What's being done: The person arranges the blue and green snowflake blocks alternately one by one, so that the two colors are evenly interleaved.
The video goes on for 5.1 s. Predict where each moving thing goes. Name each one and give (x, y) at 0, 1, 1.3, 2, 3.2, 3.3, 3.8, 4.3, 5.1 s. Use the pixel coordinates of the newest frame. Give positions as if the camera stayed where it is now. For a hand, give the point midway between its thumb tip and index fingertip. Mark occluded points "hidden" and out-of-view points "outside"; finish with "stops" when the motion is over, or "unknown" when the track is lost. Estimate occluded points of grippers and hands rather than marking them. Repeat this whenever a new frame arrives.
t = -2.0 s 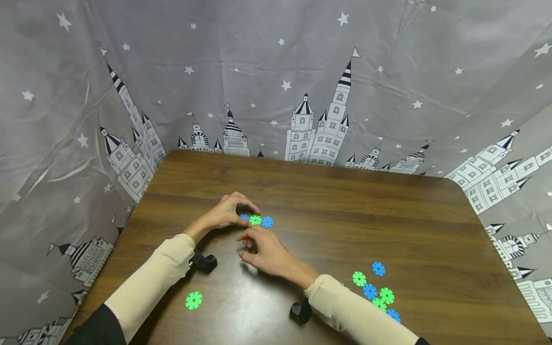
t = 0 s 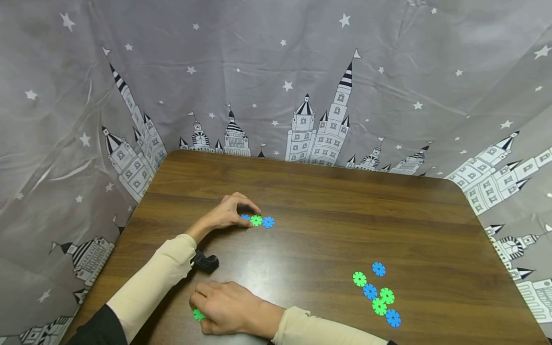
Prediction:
green snowflake block: (199, 313) (203, 321) (209, 323) (249, 309) (288, 254) (289, 249) (286, 231) (284, 225) (281, 224)
left hand: (246, 220) (251, 221) (256, 221) stops
right hand: (192, 313) (195, 321) (200, 324) (237, 309) (276, 254) (276, 249) (273, 231) (271, 224) (271, 223)

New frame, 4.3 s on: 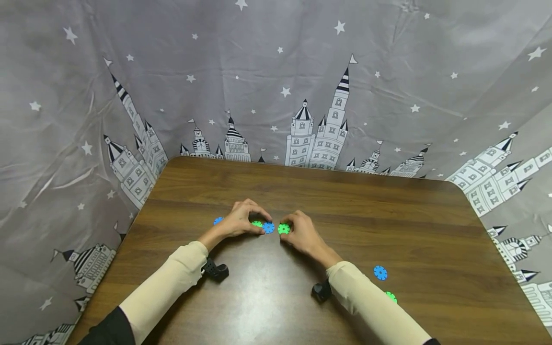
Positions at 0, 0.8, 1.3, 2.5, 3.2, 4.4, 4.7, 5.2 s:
blue snowflake block: (380, 273) (380, 273) (380, 273) hidden (381, 271) (378, 272) (381, 269) (370, 257)
left hand: (258, 226) (258, 226) (260, 225) (273, 226) stops
right hand: (271, 229) (271, 227) (272, 231) (349, 275) (371, 270) (367, 272) (369, 269) (359, 256)

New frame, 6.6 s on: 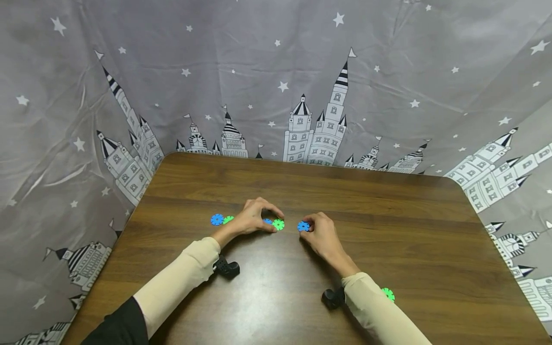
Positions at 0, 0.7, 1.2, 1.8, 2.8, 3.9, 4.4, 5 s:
blue snowflake block: (304, 226) (292, 225) stops
right hand: (293, 226) (282, 225) (281, 226) (281, 227) (304, 239) (350, 278) stops

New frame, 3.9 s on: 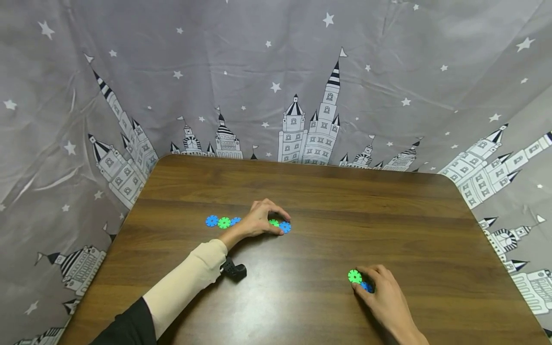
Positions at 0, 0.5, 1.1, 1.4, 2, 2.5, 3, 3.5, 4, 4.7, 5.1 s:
green snowflake block: (354, 277) (354, 276) (356, 274) (358, 267) (344, 249) (331, 237) (315, 227) (304, 224) (298, 228) stops
right hand: (345, 277) (343, 277) (346, 276) (348, 269) (335, 249) (322, 238) (305, 228) (295, 224) (288, 228) stops

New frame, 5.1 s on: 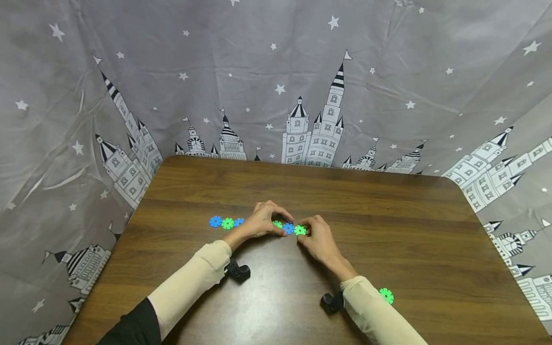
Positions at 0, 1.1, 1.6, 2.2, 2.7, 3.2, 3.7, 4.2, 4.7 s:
blue snowflake block: (369, 291) (369, 291) (371, 290) (368, 289) (369, 291) (366, 277) (356, 261) (344, 248) (331, 237)
left hand: (280, 228) (291, 227) (292, 229) stops
right hand: (289, 230) (362, 284) (357, 289) (355, 290) (356, 290) (353, 276) (344, 260) (331, 247) (318, 237)

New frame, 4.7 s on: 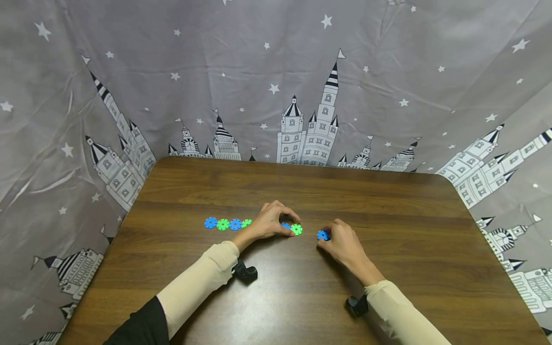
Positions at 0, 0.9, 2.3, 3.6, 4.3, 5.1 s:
blue snowflake block: (323, 236) (309, 230) stops
left hand: (287, 229) (287, 229) (287, 229) (298, 230) stops
right hand: (311, 236) (298, 231) (296, 231) (370, 292) (373, 289) (371, 284)

